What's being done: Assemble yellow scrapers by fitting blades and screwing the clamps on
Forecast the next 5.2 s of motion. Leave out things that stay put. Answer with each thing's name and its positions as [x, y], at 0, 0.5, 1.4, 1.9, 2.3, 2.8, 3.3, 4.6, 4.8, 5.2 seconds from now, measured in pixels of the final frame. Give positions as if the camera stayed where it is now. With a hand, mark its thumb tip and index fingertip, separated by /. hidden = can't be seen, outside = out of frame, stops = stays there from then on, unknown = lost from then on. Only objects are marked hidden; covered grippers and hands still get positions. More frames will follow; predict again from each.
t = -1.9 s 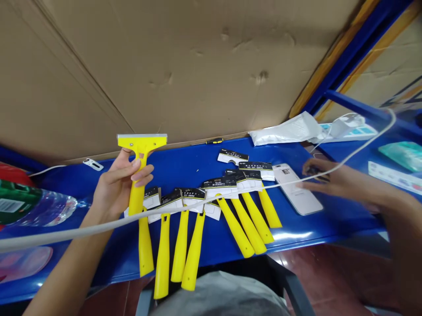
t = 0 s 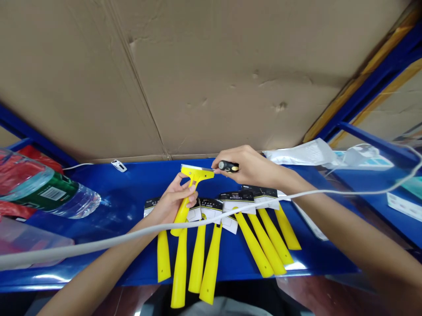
yellow scraper: [190, 190] [189, 189] [191, 191] [194, 194] [197, 197] [196, 198] [196, 197] [191, 195] stops
black and yellow screwdriver: [228, 166] [217, 174] [219, 168] [268, 112] [224, 153] [221, 156] [221, 156] [216, 167] [216, 166] [219, 173]
left hand: [199, 189]/[189, 179] [199, 189]/[191, 177] [200, 191]/[194, 179] [202, 190]/[194, 183] [207, 194]/[200, 184] [206, 194]/[200, 183] [205, 194]/[200, 183] [201, 190]/[192, 181] stops
right hand: [218, 171]/[214, 174] [209, 176]/[208, 181] [206, 180]/[209, 171] [252, 126]/[265, 93] [216, 165]/[230, 143] [211, 171]/[224, 148] [210, 173]/[223, 150] [213, 178]/[211, 166] [212, 178]/[210, 165] [211, 182]/[207, 170]

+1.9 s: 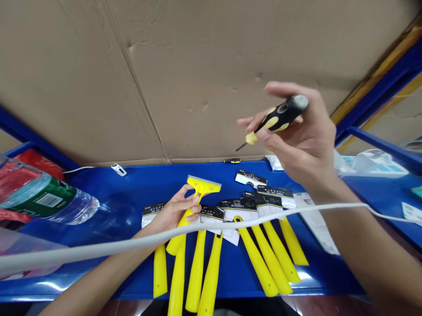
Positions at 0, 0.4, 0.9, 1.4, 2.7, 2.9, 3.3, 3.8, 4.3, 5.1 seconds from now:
black and yellow screwdriver: [274, 121] [224, 162] [222, 166] [222, 166] [216, 177] [216, 176] [219, 183] [215, 177] stops
left hand: [202, 199]/[193, 191] [206, 203]/[199, 192] [206, 204]/[200, 191] [204, 203]/[200, 190] [200, 199]/[191, 188] [201, 200]/[191, 189] [199, 198]/[190, 188] [197, 195]/[187, 185] stops
right hand: [256, 135]/[270, 101] [215, 176]/[231, 153] [211, 181]/[224, 157] [210, 184]/[223, 159] [213, 189]/[210, 177] [211, 189]/[210, 176] [211, 193]/[206, 181] [212, 189]/[207, 174] [212, 185]/[212, 176] [210, 189]/[210, 177]

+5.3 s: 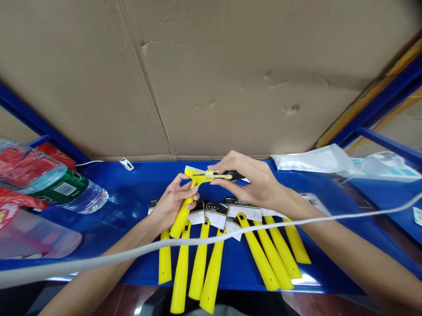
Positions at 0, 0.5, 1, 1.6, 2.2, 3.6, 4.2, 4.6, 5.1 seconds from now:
black and yellow screwdriver: [219, 176] [220, 169] [222, 171] [237, 161] [234, 161] [227, 170] stops
left hand: [201, 190]/[191, 181] [201, 190]/[190, 180] [201, 190]/[191, 180] [196, 186]/[186, 176] [196, 186]/[186, 176] [196, 187]/[182, 177] stops
right hand: [216, 182]/[217, 173] [217, 182]/[216, 169] [216, 181]/[219, 169] [228, 166]/[237, 156] [225, 165]/[233, 156] [223, 180]/[222, 170] [222, 180]/[220, 174] [219, 175]/[224, 168] [223, 176]/[225, 170]

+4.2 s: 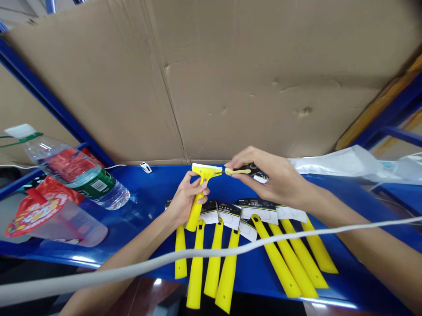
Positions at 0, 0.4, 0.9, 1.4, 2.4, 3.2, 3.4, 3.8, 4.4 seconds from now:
yellow scraper: [201, 189] [200, 188] [200, 189] [198, 186] [195, 181] [223, 180] [233, 186] [257, 180] [274, 165]
black and yellow screwdriver: [239, 170] [240, 167] [240, 169] [237, 167] [240, 158] [308, 153] [326, 168] [356, 176] [417, 239]
left hand: [211, 185]/[197, 177] [211, 184]/[196, 176] [211, 184]/[196, 176] [208, 181]/[194, 174] [205, 177]/[191, 172] [241, 177]/[214, 163] [254, 184]/[225, 169] [281, 183]/[255, 165] [295, 167]/[270, 148]
right hand: [235, 175]/[234, 169] [233, 171]/[237, 164] [236, 172]/[238, 166] [234, 173]/[232, 165] [236, 170]/[236, 159] [298, 163]/[300, 158] [314, 172]/[316, 168] [348, 177]/[345, 172] [381, 249]/[379, 227]

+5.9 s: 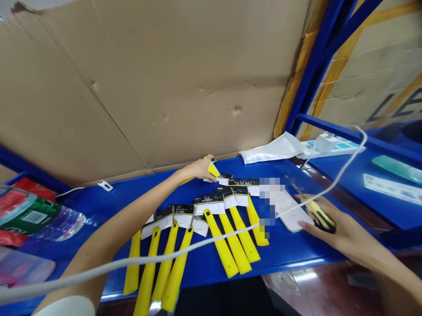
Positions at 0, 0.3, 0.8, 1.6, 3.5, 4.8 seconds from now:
yellow scraper: [201, 172] [190, 174] [177, 164] [183, 182] [177, 150] [174, 151]
black and yellow screwdriver: [315, 212] [316, 211] [315, 212] [314, 214] hidden [210, 130]
black and white card sleeve: [220, 178] [208, 180] [204, 180] [207, 183] [205, 137] [207, 163]
left hand: [216, 183]/[214, 160] [202, 182]/[201, 166] [188, 159]/[186, 139] [206, 187]/[194, 177] [202, 142]/[194, 136] [200, 147]/[193, 140]

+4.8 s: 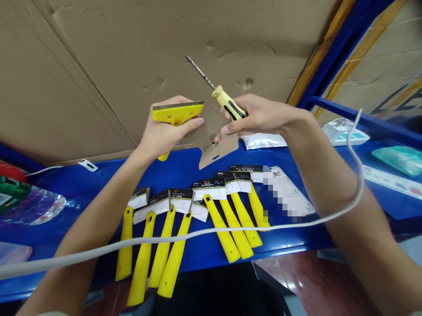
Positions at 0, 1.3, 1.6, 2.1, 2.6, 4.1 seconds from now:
yellow scraper: [173, 125] [177, 117] [173, 113] [192, 123] [197, 117] [213, 142]
black and yellow screwdriver: [223, 98] [215, 110] [218, 97] [216, 92] [226, 67] hidden
black and white card sleeve: [216, 140] [196, 138] [202, 123] [198, 120] [195, 124] [201, 117]
left hand: [207, 122]/[198, 113] [188, 92]/[204, 92] [191, 100]/[185, 101] [196, 118]/[195, 111] [200, 115]/[190, 101] [194, 105]/[189, 93]
right hand: [219, 134]/[234, 115] [209, 134]/[213, 124] [213, 118]/[208, 114] [210, 114]/[209, 111] [216, 120]/[216, 102] unknown

